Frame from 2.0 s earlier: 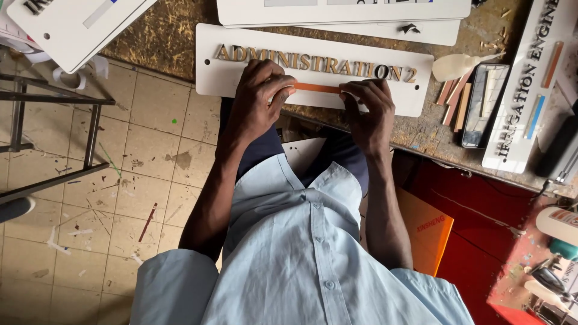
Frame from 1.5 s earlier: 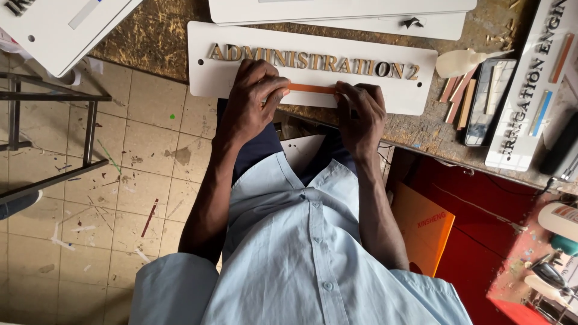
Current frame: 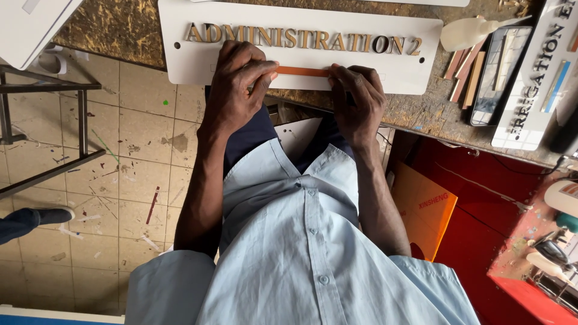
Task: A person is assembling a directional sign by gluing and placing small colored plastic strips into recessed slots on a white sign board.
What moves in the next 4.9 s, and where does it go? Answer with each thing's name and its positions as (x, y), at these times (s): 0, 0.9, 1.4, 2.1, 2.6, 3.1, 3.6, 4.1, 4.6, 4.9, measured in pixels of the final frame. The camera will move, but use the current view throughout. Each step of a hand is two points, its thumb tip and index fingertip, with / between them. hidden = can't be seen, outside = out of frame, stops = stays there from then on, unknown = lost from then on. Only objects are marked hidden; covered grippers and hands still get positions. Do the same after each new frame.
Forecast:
right hand: (334, 75)/(333, 68) (331, 78)/(337, 59) (331, 77)/(334, 62) (333, 75)/(336, 61) (333, 75)/(336, 61) (334, 77)/(338, 61) (335, 76)/(337, 60) (333, 75)/(337, 66) (336, 77)/(342, 59) (333, 78)/(340, 61)

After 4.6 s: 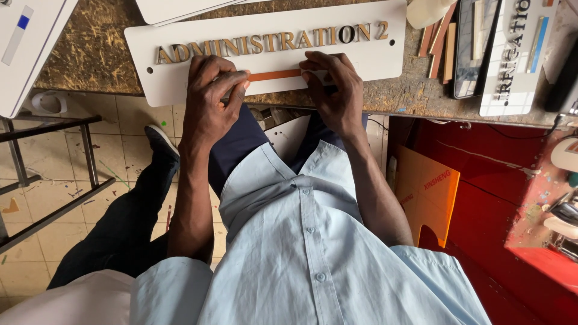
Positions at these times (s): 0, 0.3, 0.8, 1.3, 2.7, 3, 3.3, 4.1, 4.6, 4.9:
right hand: (305, 74)/(307, 55) (303, 75)/(306, 58) (303, 74)/(304, 65) (304, 73)/(303, 66) (305, 72)/(303, 64) (305, 71)/(303, 63) (304, 72)/(303, 65) (305, 71)/(303, 63) stops

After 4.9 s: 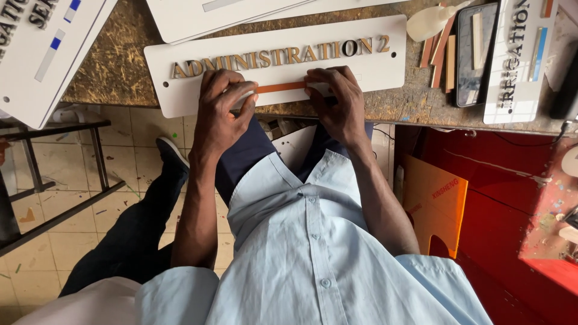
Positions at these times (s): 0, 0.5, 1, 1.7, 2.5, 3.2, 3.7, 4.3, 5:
left hand: (252, 91)/(258, 85) (254, 89)/(257, 88) (252, 91)/(257, 90) (251, 93)/(255, 88) (252, 93)/(255, 89) (252, 92)/(255, 90) (247, 96)/(254, 87) (227, 93)/(237, 91) (361, 102)/(376, 103)
right hand: (308, 86)/(308, 73) (307, 84)/(308, 73) (307, 85)/(307, 73) (310, 88)/(310, 75) (307, 88)/(309, 76) (307, 88)/(308, 77) (309, 91)/(311, 72) (330, 86)/(329, 74) (367, 94)/(366, 86)

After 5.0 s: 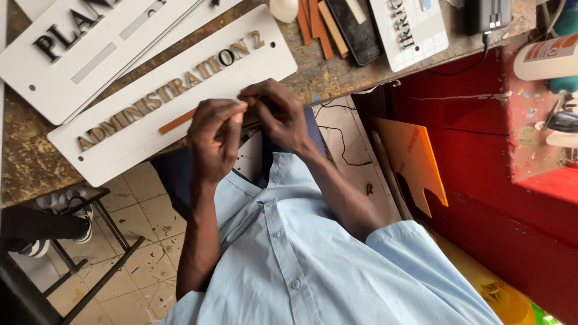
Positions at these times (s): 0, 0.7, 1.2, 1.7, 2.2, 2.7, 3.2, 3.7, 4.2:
white IRRIGATION ENGINEER sign board: (408, 25) (408, 25) (408, 25) (408, 25) (408, 25) (408, 25) (408, 25) (408, 25) (407, 3)
left hand: (234, 112)/(247, 107) (338, 89)/(348, 81) (370, 89)/(380, 79) (356, 92)/(366, 83) (259, 104)/(267, 95) (184, 131)/(186, 122) (189, 81)/(196, 77) (327, 52)/(341, 32) (368, 66)/(372, 57)
right hand: (246, 98)/(240, 92) (362, 75)/(359, 67) (388, 81)/(386, 74) (379, 80)/(374, 75) (297, 93)/(294, 85) (284, 88)/(282, 80) (304, 49)/(305, 31) (352, 49)/(350, 19) (416, 66)/(440, 60)

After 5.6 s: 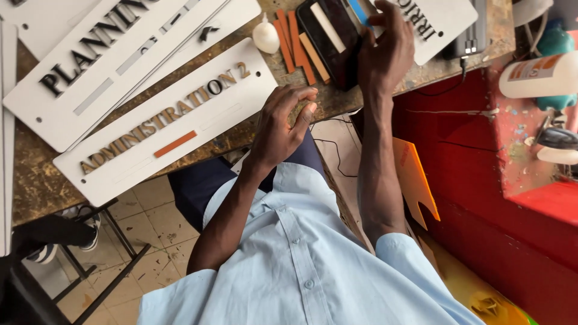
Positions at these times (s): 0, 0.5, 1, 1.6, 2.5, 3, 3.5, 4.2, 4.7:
blue plastic strip: (359, 13) (283, 81) (214, 128) (162, 126) (82, 173) (73, 193) stops
small translucent glue bottle: (266, 37) (266, 37) (266, 37) (266, 37) (222, 94) (184, 131) (137, 166) (117, 178) (116, 179)
white IRRIGATION ENGINEER sign board: (433, 23) (214, 147) stops
left hand: (312, 105)/(316, 96) (278, 104)/(280, 85) (211, 128)/(214, 122) (156, 132)/(157, 121) (79, 183)/(80, 172) (72, 203)/(71, 194) (64, 203)/(62, 194) (73, 201)/(65, 194) (72, 202)/(66, 194)
right hand: (365, 27)/(377, 6) (299, 83)/(293, 72) (224, 128)/(222, 113) (261, 79)/(266, 67) (221, 103)/(229, 70) (184, 141)/(192, 118) (135, 174)/(144, 151) (112, 189)/(123, 165) (111, 190)/(118, 168)

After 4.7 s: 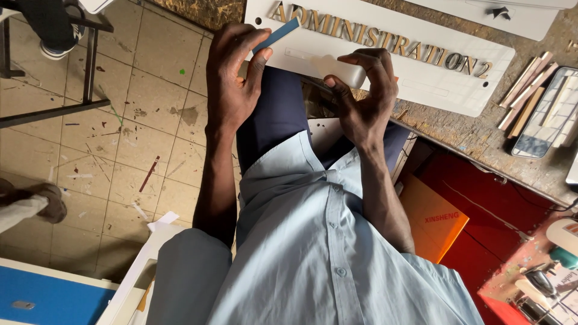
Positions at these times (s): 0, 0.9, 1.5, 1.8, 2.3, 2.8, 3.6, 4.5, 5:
blue plastic strip: (277, 35) (277, 34) (282, 40) (281, 41) (287, 42) (294, 40) (303, 42) (310, 44) (316, 44)
small translucent glue bottle: (341, 72) (342, 71) (341, 71) (342, 72) (348, 74) (358, 76) (373, 83) (389, 86) (417, 87)
left hand: (265, 48)/(270, 34) (267, 50)/(270, 34) (271, 50)/(275, 37) (271, 50)/(275, 37) (275, 51)/(281, 38) (280, 49)/(287, 37) (289, 51)/(296, 39) (295, 54)/(303, 41) (302, 51)/(311, 39)
right hand: (327, 77)/(342, 60) (328, 77)/(343, 60) (328, 77)/(342, 60) (329, 77)/(344, 61) (335, 80)/(349, 63) (343, 82)/(357, 66) (361, 89)/(376, 72) (380, 93)/(397, 79) (405, 95)/(428, 76)

